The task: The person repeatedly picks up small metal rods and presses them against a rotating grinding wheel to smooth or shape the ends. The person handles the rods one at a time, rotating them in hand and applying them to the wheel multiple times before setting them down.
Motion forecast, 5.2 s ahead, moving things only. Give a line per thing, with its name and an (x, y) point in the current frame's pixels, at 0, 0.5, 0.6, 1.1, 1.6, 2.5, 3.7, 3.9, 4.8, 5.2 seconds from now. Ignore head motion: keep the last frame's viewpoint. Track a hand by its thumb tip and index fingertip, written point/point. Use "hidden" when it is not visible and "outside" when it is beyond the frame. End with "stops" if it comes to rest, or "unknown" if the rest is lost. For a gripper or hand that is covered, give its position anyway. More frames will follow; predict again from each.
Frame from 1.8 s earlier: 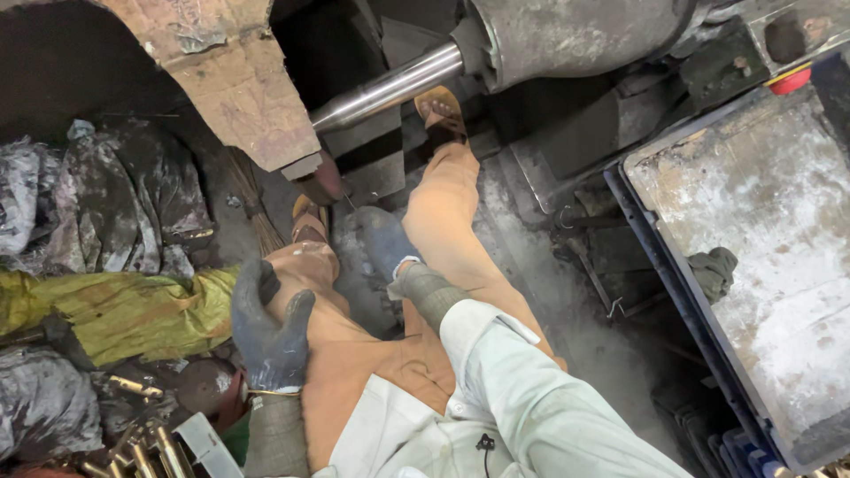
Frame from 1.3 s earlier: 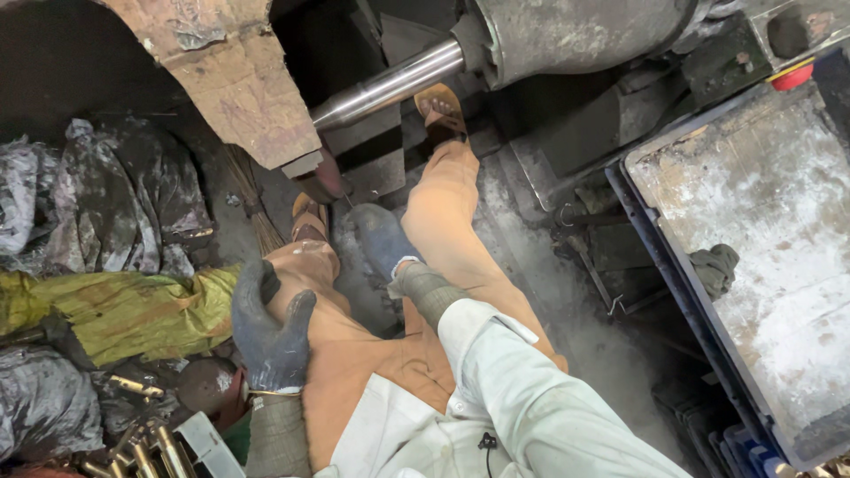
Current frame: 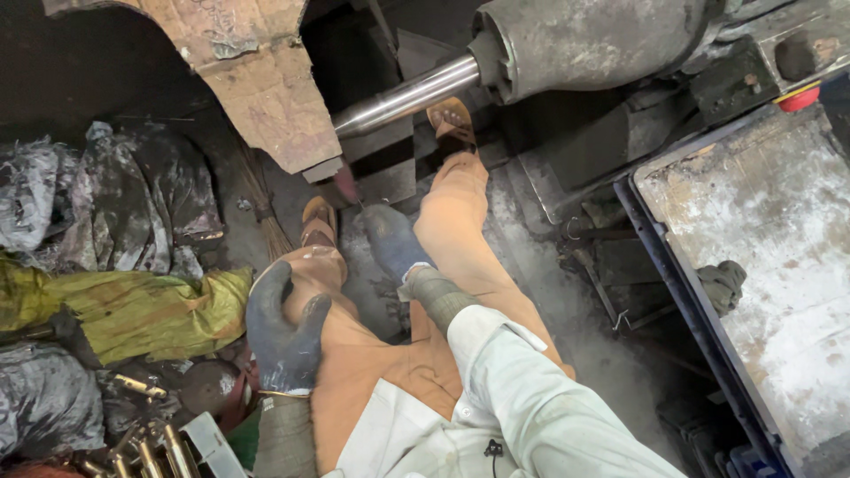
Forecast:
right hand: (369, 220)/(362, 221) (366, 217)/(359, 221) (367, 217)/(360, 220) (371, 215)/(371, 206) (370, 212)/(368, 204) (369, 208)/(360, 205) (366, 215)/(353, 219) (363, 214)/(352, 217) (368, 208)/(353, 214) (366, 205)/(355, 207)

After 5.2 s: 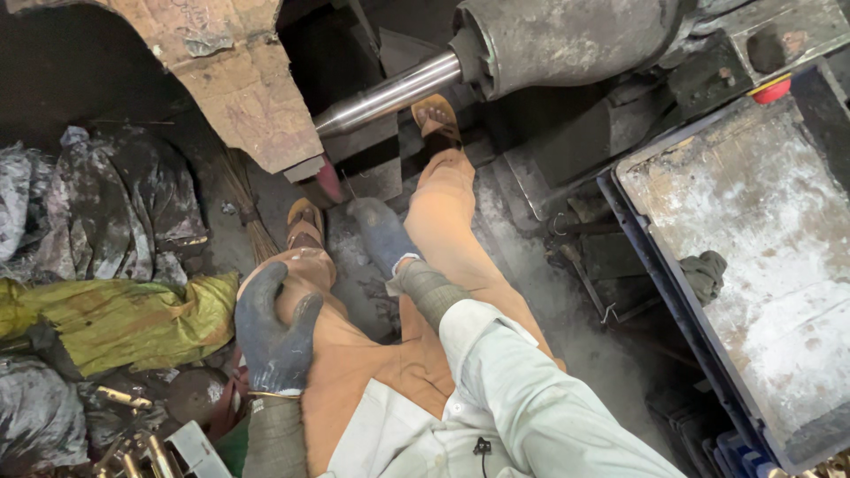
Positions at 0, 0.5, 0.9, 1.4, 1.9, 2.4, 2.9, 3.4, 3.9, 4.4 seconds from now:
thin metal rod: (351, 191) (346, 197) (355, 192) (331, 192) (320, 188) (375, 193) (358, 189) (346, 189) stops
left hand: (317, 299)/(280, 271) (317, 297)/(281, 269) (316, 297)/(279, 269) (327, 289)/(296, 259) (375, 251)/(345, 212) (329, 291)/(298, 264) (317, 299)/(285, 272) (317, 300)/(292, 274) stops
right hand: (356, 206)/(345, 209) (352, 207)/(344, 210) (364, 206)/(356, 207) (376, 199)/(365, 204) (407, 198)/(396, 201) (380, 211)/(372, 210) (366, 209)/(363, 206) (356, 214)/(347, 212) (354, 205)/(348, 203) (352, 206)/(349, 198)

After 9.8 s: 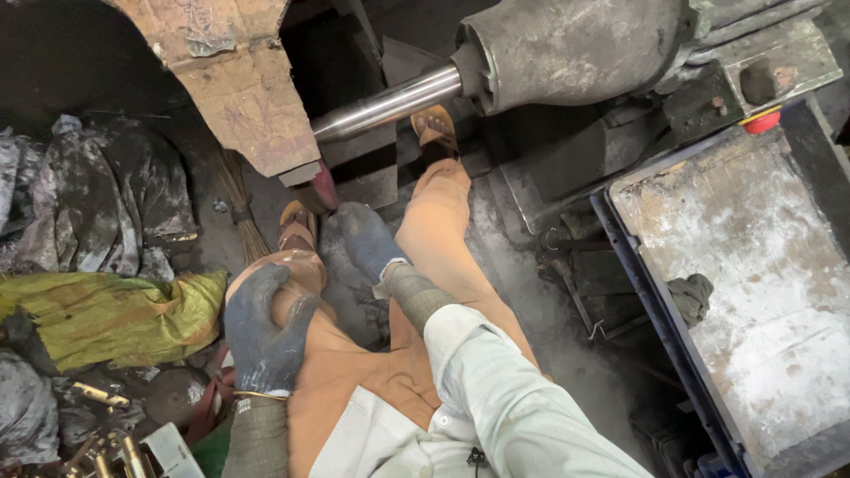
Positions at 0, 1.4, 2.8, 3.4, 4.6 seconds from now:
thin metal rod: (337, 203) (335, 198) (340, 202) (343, 208) (377, 252)
right hand: (344, 219)/(341, 212) (343, 214)/(340, 204) (347, 229)/(340, 215) (362, 207)/(355, 222) (383, 280)/(403, 308)

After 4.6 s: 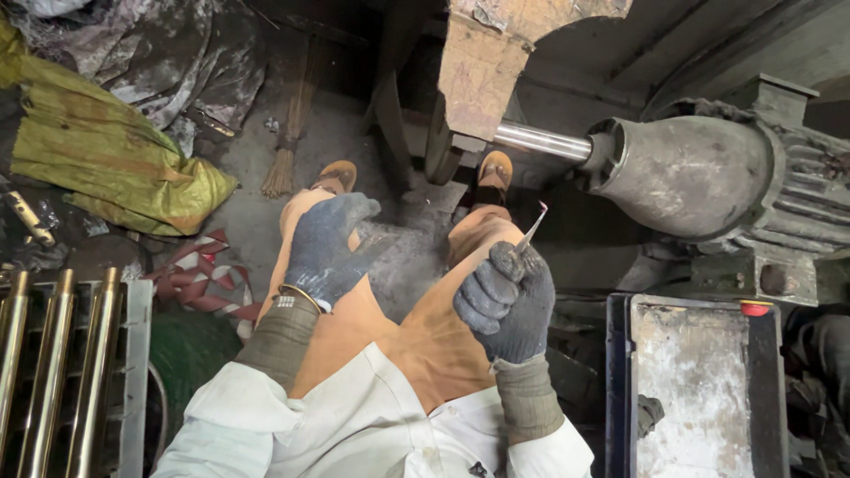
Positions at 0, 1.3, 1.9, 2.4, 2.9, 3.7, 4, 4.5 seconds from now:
thin metal rod: (533, 228) (407, 257) (408, 252) (414, 242) (408, 248) (425, 243) (437, 225) (417, 232)
left hand: (381, 243)/(371, 208) (389, 234)/(387, 237) (388, 242)/(394, 232) (392, 240)/(396, 232) (394, 239)/(396, 228) (390, 228)/(388, 226) (394, 226)/(390, 224) (408, 229)/(401, 213)
right hand: (520, 252)/(525, 281) (417, 268)/(419, 272) (417, 265)/(419, 268) (426, 262)/(422, 270) (419, 266)/(416, 267) (431, 250)/(428, 251) (444, 242)/(432, 253) (430, 250)/(424, 241)

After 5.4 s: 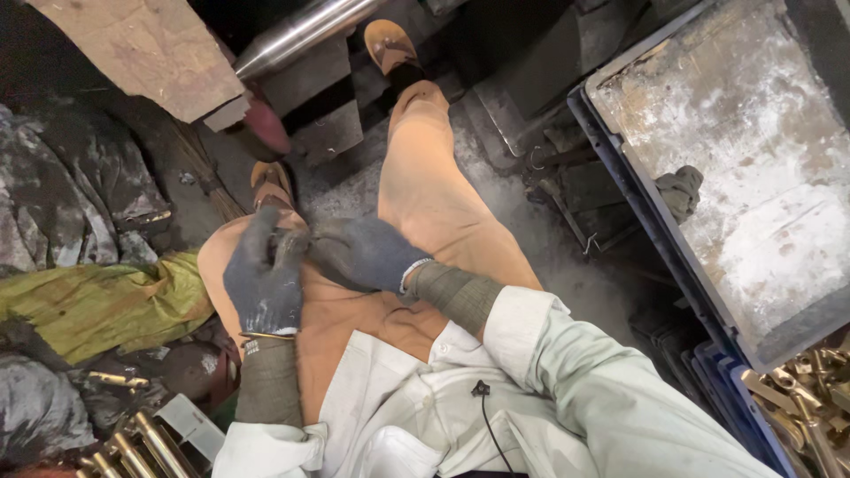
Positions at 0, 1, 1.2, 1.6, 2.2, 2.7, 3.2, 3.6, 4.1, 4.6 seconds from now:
left hand: (295, 235)/(272, 212) (303, 240)/(275, 212) (308, 241)/(280, 213) (312, 244)/(289, 218) (314, 242)/(292, 219) stops
right hand: (321, 247)/(314, 237) (316, 143)/(314, 138) (319, 137)/(313, 133) (301, 142)/(293, 134) (295, 140)/(291, 138) (293, 141)/(290, 127) (293, 140)/(289, 123) (293, 138)/(288, 122) (294, 140)/(292, 127) (293, 139)/(289, 120)

